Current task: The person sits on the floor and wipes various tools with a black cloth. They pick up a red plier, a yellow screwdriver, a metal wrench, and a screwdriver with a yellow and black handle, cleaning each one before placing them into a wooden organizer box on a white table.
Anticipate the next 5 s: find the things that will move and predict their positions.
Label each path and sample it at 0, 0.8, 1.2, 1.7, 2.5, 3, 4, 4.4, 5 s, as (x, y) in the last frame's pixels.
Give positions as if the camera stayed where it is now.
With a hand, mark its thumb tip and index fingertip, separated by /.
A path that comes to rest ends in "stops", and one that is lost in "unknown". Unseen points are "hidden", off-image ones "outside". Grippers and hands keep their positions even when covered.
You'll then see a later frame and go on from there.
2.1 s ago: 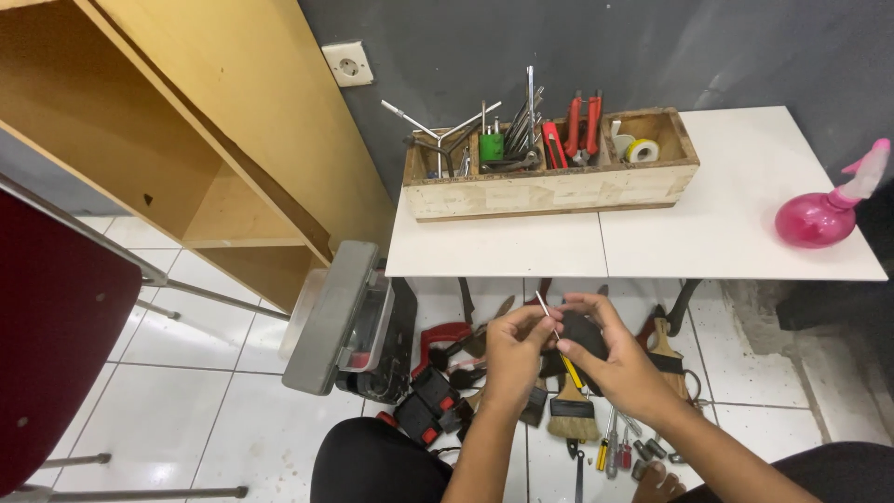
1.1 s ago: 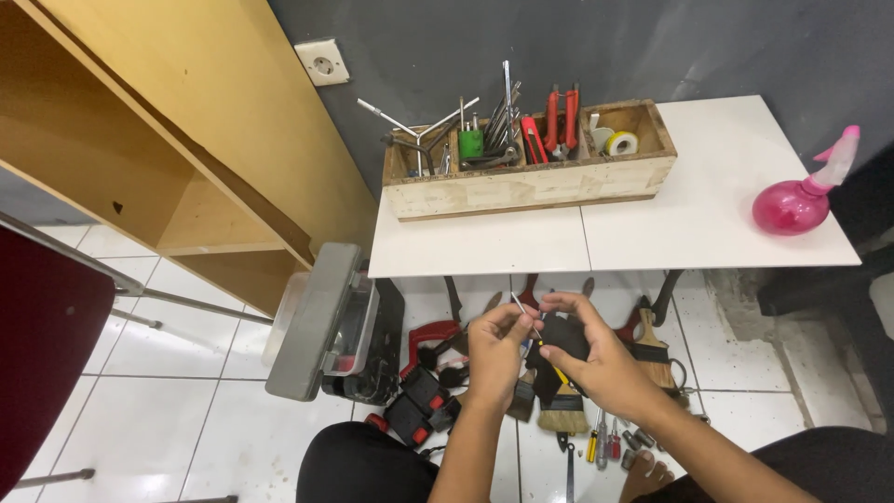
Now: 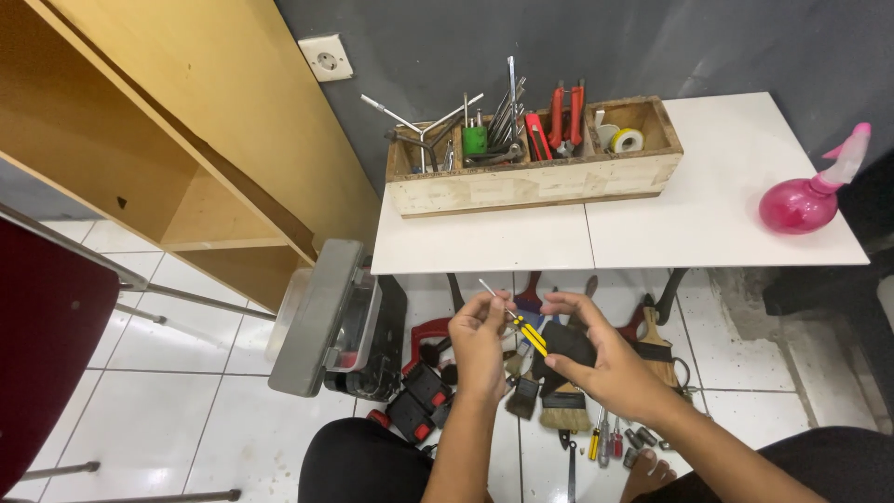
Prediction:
yellow and black screwdriver: (520, 321) (560, 371) (562, 349) (566, 320) (405, 150) (405, 158) stops
black cloth: (566, 348) (577, 314) (547, 304) (527, 299) (445, 318) (450, 314) (541, 400) (546, 414) (532, 393)
wide paintbrush with yellow handle: (564, 400) (564, 400) (564, 400) (564, 400) (564, 400) (564, 400) (564, 400) (564, 400) (530, 383)
left hand: (501, 297)/(509, 297) (584, 341)/(588, 350) (568, 330)/(574, 324) (557, 322)/(560, 319) (464, 312)/(443, 353) (466, 316)/(444, 350) (561, 412)/(549, 395) (561, 430)/(579, 405) (547, 406)/(546, 398)
right hand: (548, 356)/(543, 299) (579, 309)/(567, 284) (561, 335)/(555, 314) (571, 319)/(559, 320) (403, 130)/(405, 132) (421, 149)/(415, 146) (588, 412)/(587, 427) (586, 431)/(583, 443) (568, 461)/(573, 467)

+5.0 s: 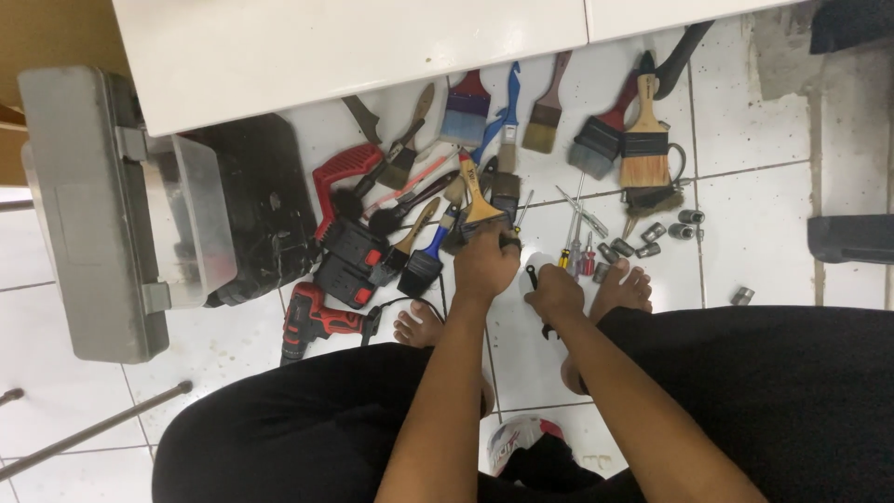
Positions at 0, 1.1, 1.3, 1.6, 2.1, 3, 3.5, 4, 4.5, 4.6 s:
black cloth: (487, 233) (495, 216) (477, 198) (464, 231) (453, 265) (538, 111) (480, 211) (538, 122) (596, 90) (615, 55)
black wrench: (541, 300) (533, 238) (529, 223) (485, 205) (313, 379) (277, 299) (427, 330) (440, 237) (496, 295) (514, 271)
wide paintbrush with yellow handle: (483, 217) (485, 252) stops
left hand: (507, 250)/(505, 233) (467, 206)/(467, 189) (451, 168)/(450, 166) (519, 185)/(466, 146) (443, 328)/(452, 244) (330, 179)/(389, 176) (431, 237)/(470, 266) (447, 204)/(488, 265) (503, 234)/(521, 305) (518, 229)/(530, 296)
right hand: (534, 291)/(540, 296) (515, 208)/(528, 222) (508, 173)/(524, 192) (460, 117)/(476, 153) (536, 122)/(553, 49) (675, 40)/(586, 50) (423, 253)/(438, 129) (517, 137)/(471, 120) (559, 77)/(485, 45) (582, 35)/outside

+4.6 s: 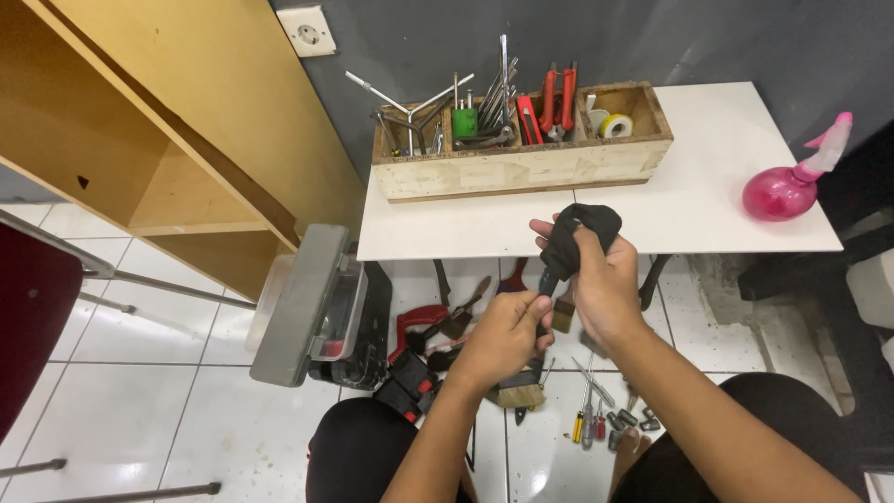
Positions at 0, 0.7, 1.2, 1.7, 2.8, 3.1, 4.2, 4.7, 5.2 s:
black cloth: (580, 236) (576, 225) (556, 252) (508, 303) (509, 293) (514, 290) (522, 316) (540, 284) (521, 313)
black wrench: (550, 278) (550, 269) (549, 259) (490, 289) (488, 274) (493, 289) (493, 284) (501, 290) (488, 287)
left hand: (549, 299)/(553, 330) (545, 296)/(553, 327) (499, 295)/(506, 258) (475, 253)/(486, 256) (476, 249)/(485, 235) (489, 262)/(492, 258) (467, 252)/(471, 252) (477, 250)/(480, 253) (459, 250)/(465, 248)
right hand: (570, 229)/(550, 220) (567, 217)/(542, 209) (535, 249)/(512, 257) (497, 322)/(504, 331) (498, 312)/(491, 284) (497, 292)/(483, 292) (535, 344)/(498, 285) (549, 283)/(546, 300) (528, 338)/(512, 326)

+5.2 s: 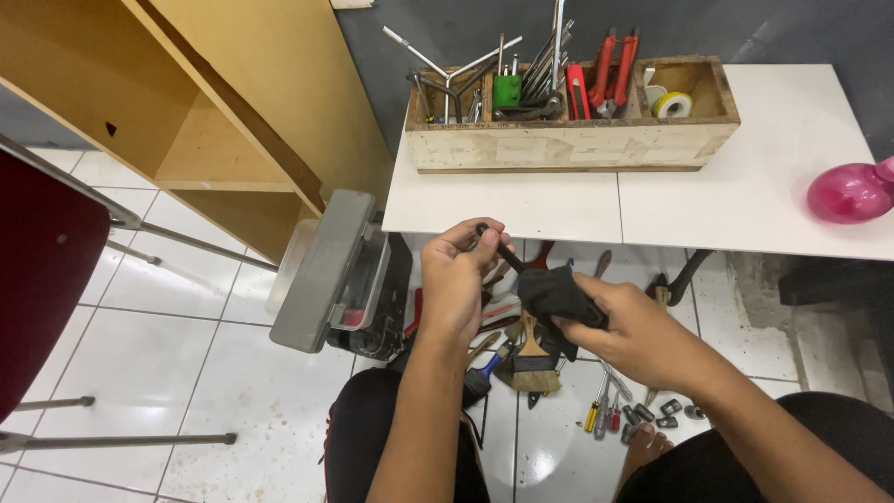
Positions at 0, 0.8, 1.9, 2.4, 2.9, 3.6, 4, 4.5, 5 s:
black cloth: (559, 302) (552, 308) (581, 296) (637, 253) (665, 240) (666, 240) (665, 226) (662, 212) (636, 230)
black wrench: (524, 271) (518, 273) (548, 264) (617, 231) (618, 267) (621, 269) (620, 269) (592, 223) (607, 249)
left hand: (497, 230)/(503, 228) (496, 232)/(505, 233) (541, 240)/(563, 233) (599, 289)/(612, 276) (602, 311)/(617, 302) (607, 306)/(625, 313) (639, 318)/(627, 291) (562, 264)/(591, 263) (577, 281)/(608, 279)
right hand: (565, 330)/(547, 315) (551, 334)/(543, 332) (560, 286)/(552, 296) (626, 241)/(601, 211) (666, 211)/(649, 190) (655, 206)/(642, 197) (657, 211)/(646, 192) (686, 209)/(642, 188) (611, 240)/(627, 216)

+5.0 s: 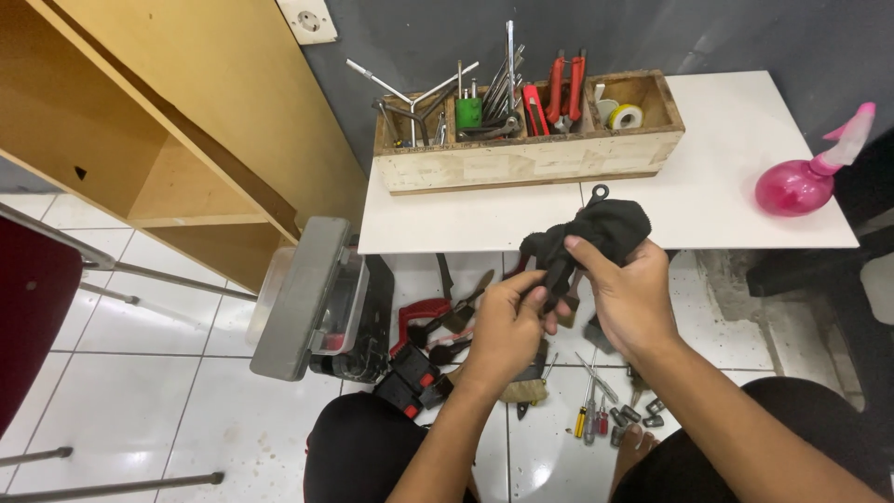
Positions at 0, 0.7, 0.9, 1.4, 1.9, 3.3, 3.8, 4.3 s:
black cloth: (592, 236) (663, 185) (574, 246) (630, 210) (568, 248) (513, 323) (518, 316) (520, 314)
black wrench: (566, 256) (550, 238) (557, 235) (583, 269) (555, 242) (480, 283) (489, 286) (480, 284)
left hand: (541, 289)/(569, 284) (529, 281)/(554, 279) (533, 284)/(561, 281) (561, 299)/(585, 301) (536, 289)/(559, 287) (453, 245)/(462, 243) (469, 248)/(477, 247) (442, 242)/(452, 241)
right hand: (570, 247)/(583, 223) (684, 173)/(661, 173) (555, 255)/(564, 238) (636, 193)/(637, 185) (546, 255)/(546, 236) (515, 346)/(495, 308) (511, 336)/(499, 314) (526, 342)/(507, 315)

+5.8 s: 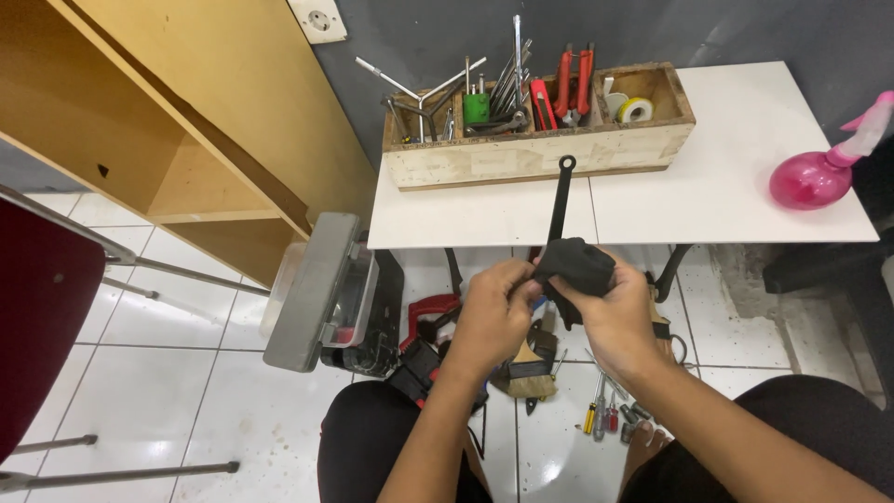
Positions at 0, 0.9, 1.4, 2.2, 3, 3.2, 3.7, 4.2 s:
black cloth: (574, 268) (619, 230) (574, 258) (506, 305) (528, 307) (512, 329) (532, 326) (511, 338)
black wrench: (556, 228) (581, 272) (554, 259) (469, 280) (474, 300) (470, 302) stops
left hand: (533, 280)/(541, 290) (568, 302)/(568, 321) (546, 291)/(551, 296) (436, 239)/(452, 241) (394, 243)/(431, 271) (408, 243)/(434, 277) (397, 237)/(411, 272) (416, 241)/(426, 275)
right hand: (542, 279)/(555, 251) (583, 224)/(601, 212) (526, 275)/(534, 249) (504, 332)/(491, 307) (526, 313)/(519, 310) (483, 348)/(477, 350) (524, 331)/(513, 283) (499, 355)/(483, 329)

